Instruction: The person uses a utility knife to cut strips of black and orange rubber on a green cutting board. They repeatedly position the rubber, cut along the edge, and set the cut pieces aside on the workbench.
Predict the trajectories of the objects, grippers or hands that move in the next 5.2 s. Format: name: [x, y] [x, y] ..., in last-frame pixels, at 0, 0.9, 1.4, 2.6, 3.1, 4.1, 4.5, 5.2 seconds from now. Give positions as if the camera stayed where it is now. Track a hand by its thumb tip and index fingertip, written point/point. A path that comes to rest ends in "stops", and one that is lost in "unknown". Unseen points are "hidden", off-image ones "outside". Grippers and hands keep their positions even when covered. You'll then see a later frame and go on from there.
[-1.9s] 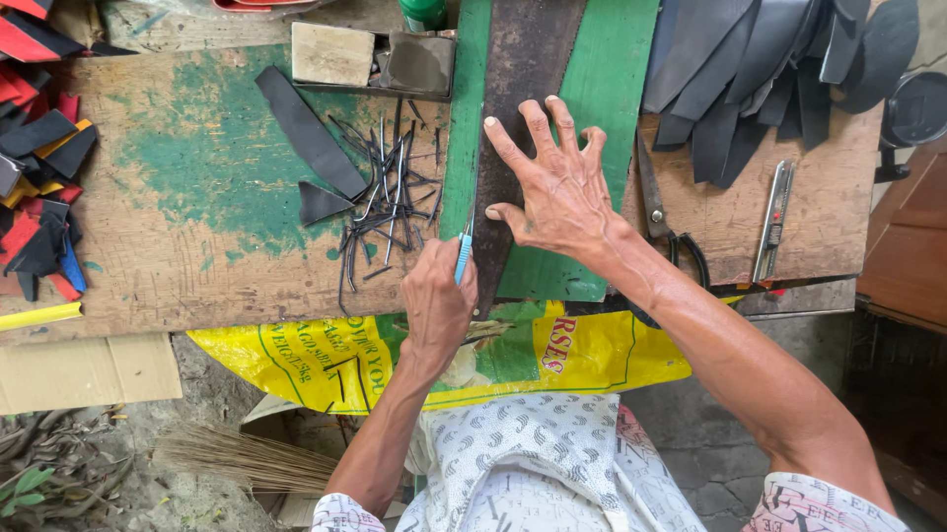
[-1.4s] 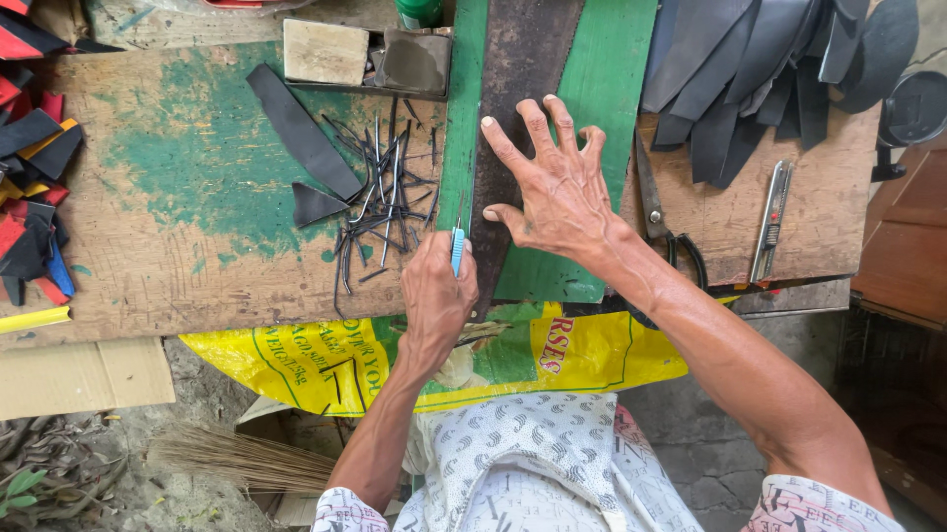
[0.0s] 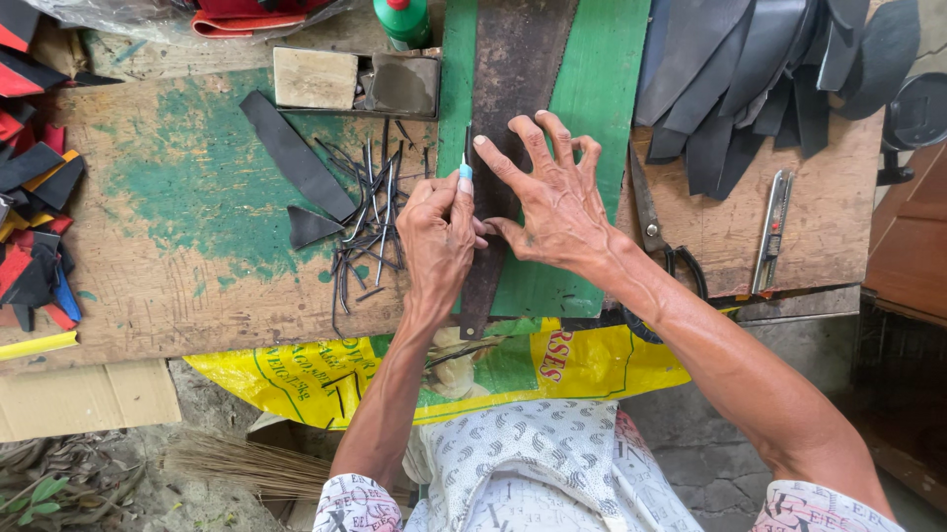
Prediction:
light blue utility knife: [465, 174] [468, 174] [467, 262] [363, 321] [473, 311] [286, 321] [378, 304] [439, 289]
rusty saw blade: [512, 106] [513, 109] [518, 110] [468, 144] [494, 117] stops
black rubber strip: hidden hidden hidden [531, 239] [588, 294] [687, 118] [699, 98] [504, 259]
thin light blue rubber offcut: [474, 228] [474, 228] [474, 228] [474, 228] [532, 316] [336, 301] [312, 314] [266, 364]
left hand: [469, 183]/[472, 170] [468, 181]/[470, 182] [466, 268]/[471, 255] [385, 308]/[359, 289] [502, 317]/[485, 293] [289, 288]/[279, 282] [403, 279]/[407, 280] [475, 274]/[479, 266]
right hand: [496, 231]/[482, 145] [497, 228]/[481, 142] [497, 231]/[483, 142] [546, 225]/[550, 174] [622, 280]/[598, 227] [705, 164]/[721, 130] [656, 176]/[631, 134] [512, 250]/[519, 265]

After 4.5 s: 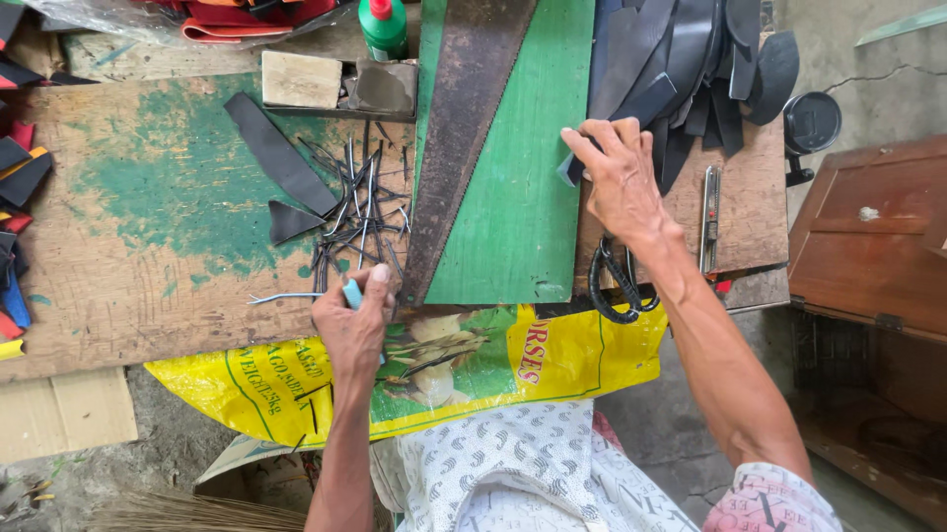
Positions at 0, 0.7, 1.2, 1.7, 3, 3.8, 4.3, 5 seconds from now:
light blue utility knife: [355, 297] [415, 272] [373, 277] [313, 323] [392, 301] [331, 293] [419, 340] [414, 336]
rusty saw blade: [463, 106] [463, 106] [463, 106] [463, 106] [468, 95] [463, 86] [475, 117] [471, 124]
black rubber strip: [624, 118] [473, 256] [450, 257] [618, 117] stops
black rubber strip: [280, 154] [280, 154] [280, 154] [280, 154] [280, 154] [481, 203] [440, 186] hidden
thin light blue rubber offcut: [293, 296] [270, 293] stops
left hand: [380, 271]/[383, 275] [447, 255]/[451, 251] [407, 250]/[405, 250] [335, 290]/[334, 278] [423, 291]/[388, 263] [364, 269]/[373, 265] [444, 315]/[447, 312] [442, 312]/[446, 316]
right hand: [597, 172]/[573, 135] [480, 232]/[486, 247] [489, 291]/[491, 268] [669, 57]/[683, 16] [549, 214]/[543, 174] [488, 276]/[489, 218] [479, 201]/[488, 154] [457, 197]/[457, 146]

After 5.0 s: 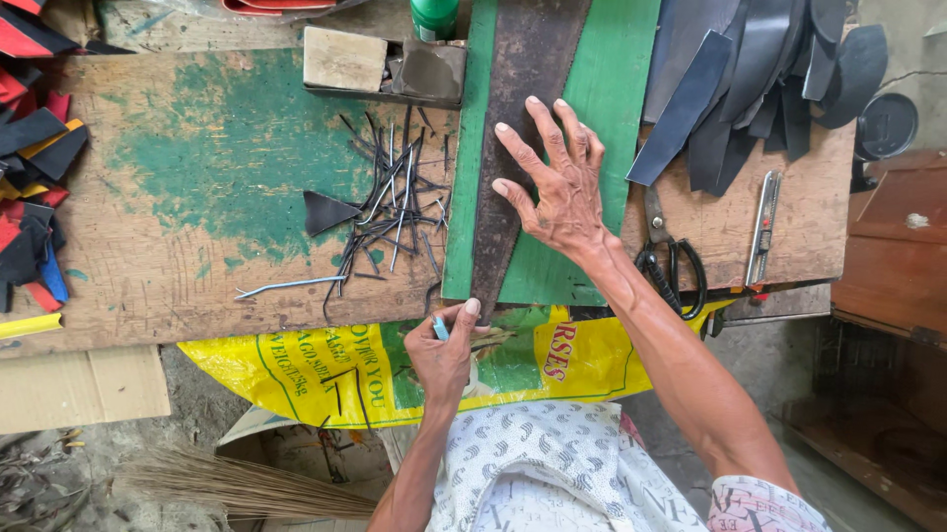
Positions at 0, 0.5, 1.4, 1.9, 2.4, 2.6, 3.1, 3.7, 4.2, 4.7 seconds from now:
light blue utility knife: [440, 328] [439, 326] [438, 327] [437, 326] [414, 318] [443, 223] [481, 151] [483, 150] [481, 166] [473, 279]
left hand: [471, 306]/[473, 309] [471, 306]/[474, 311] [470, 305]/[475, 314] [470, 304]/[473, 314] [425, 303]/[407, 267] [444, 234]/[443, 215] [482, 158]/[485, 148] [481, 157]/[483, 149] [481, 177]/[482, 174] [473, 291]/[475, 276]
right hand: [496, 187]/[501, 131] [498, 185]/[501, 134] [499, 185]/[502, 132] [483, 239]/[498, 128] [488, 234]/[498, 130] [494, 230]/[500, 126] stops

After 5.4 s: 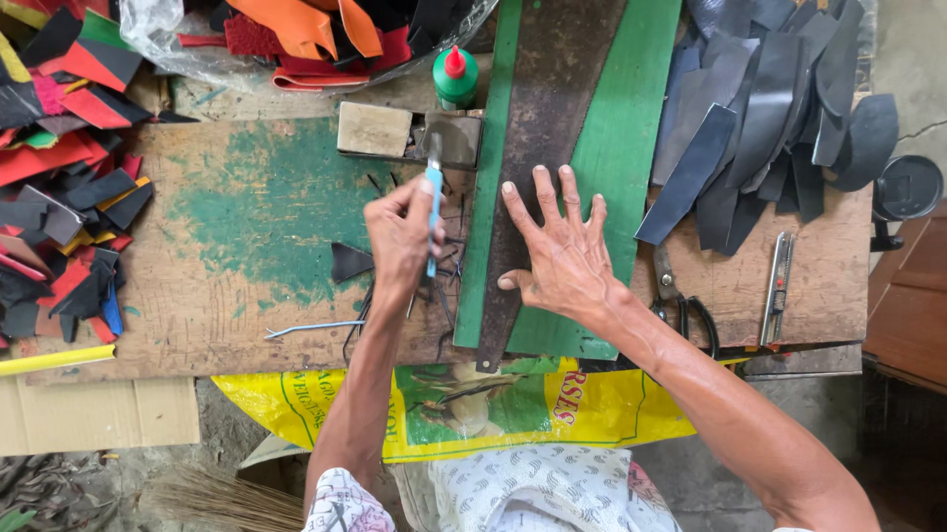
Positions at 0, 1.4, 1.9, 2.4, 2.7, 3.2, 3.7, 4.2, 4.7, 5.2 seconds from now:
light blue utility knife: [434, 199] [447, 172] [439, 165] [459, 189] [455, 198] [451, 215] [425, 161] [483, 215] [493, 199] [493, 206]
left hand: [435, 189]/[452, 203] [444, 197]/[444, 187] [443, 205]/[446, 197] [445, 195]/[448, 185] [455, 202]/[460, 192] [437, 182]/[452, 198] [431, 191]/[427, 180] [481, 224]/[487, 214] [495, 204]/[499, 193] [493, 208]/[495, 201]

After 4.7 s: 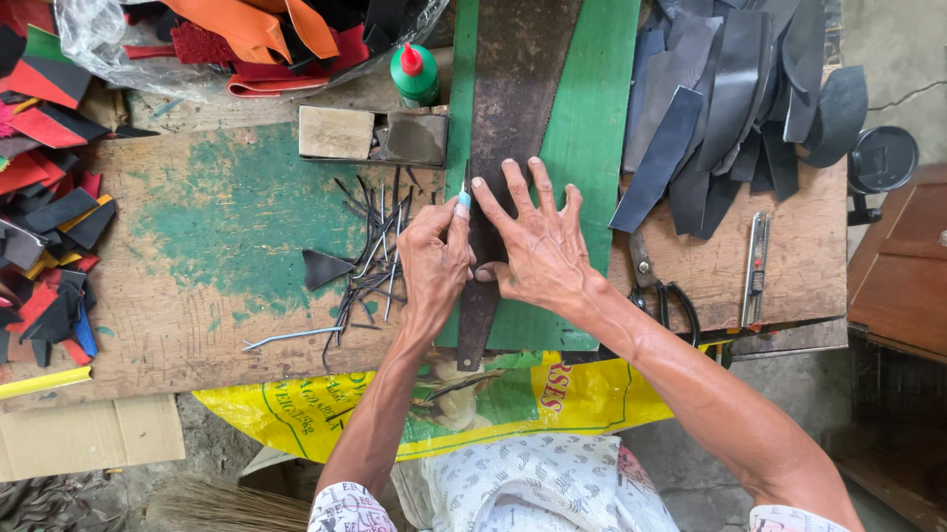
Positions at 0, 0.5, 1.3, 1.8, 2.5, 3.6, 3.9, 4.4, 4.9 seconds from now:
light blue utility knife: [463, 201] [465, 208] [468, 219] [465, 322] [466, 202] [467, 236] [466, 301] [404, 291] [466, 194]
left hand: [465, 206]/[470, 195] [464, 211]/[466, 203] [466, 231]/[468, 227] [462, 339]/[464, 321] [462, 209]/[463, 198] [462, 247]/[466, 243] [461, 318]/[467, 304] [401, 316]/[402, 295] [464, 208]/[464, 193]

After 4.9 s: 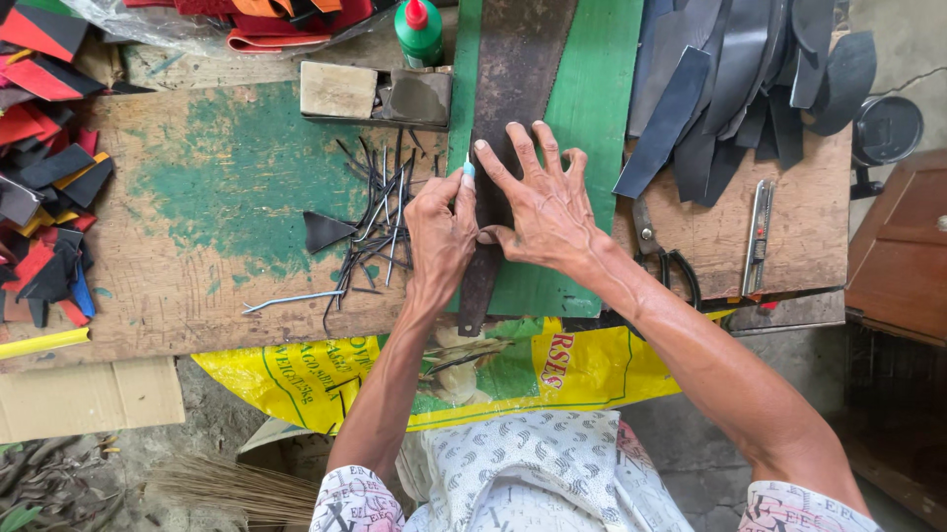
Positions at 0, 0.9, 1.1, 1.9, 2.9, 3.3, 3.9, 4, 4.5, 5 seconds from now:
light blue utility knife: [468, 171] [468, 199] [464, 287] [306, 288] [349, 252] [346, 279] stops
rusty saw blade: [509, 115] [511, 113] [514, 113] [441, 92] [530, 93] stops
black rubber strip: hidden hidden hidden [472, 209] [658, 156] hidden hidden hidden hidden hidden
clear plastic bag of orange, red and black scraps: [274, 21] [274, 21] [274, 21] [274, 21] [274, 21] [274, 21] outside outside outside outside
left hand: [467, 178]/[468, 164] [470, 213]/[471, 218] [464, 301]/[468, 292] [318, 314]/[287, 285] [344, 290]/[315, 263] [213, 188]/[198, 170] outside outside outside outside
right hand: [494, 241]/[481, 146] [493, 239]/[482, 144] [490, 243]/[486, 147] [476, 201]/[492, 142] [443, 264]/[440, 217] [458, 104]/[445, 91] outside outside outside outside

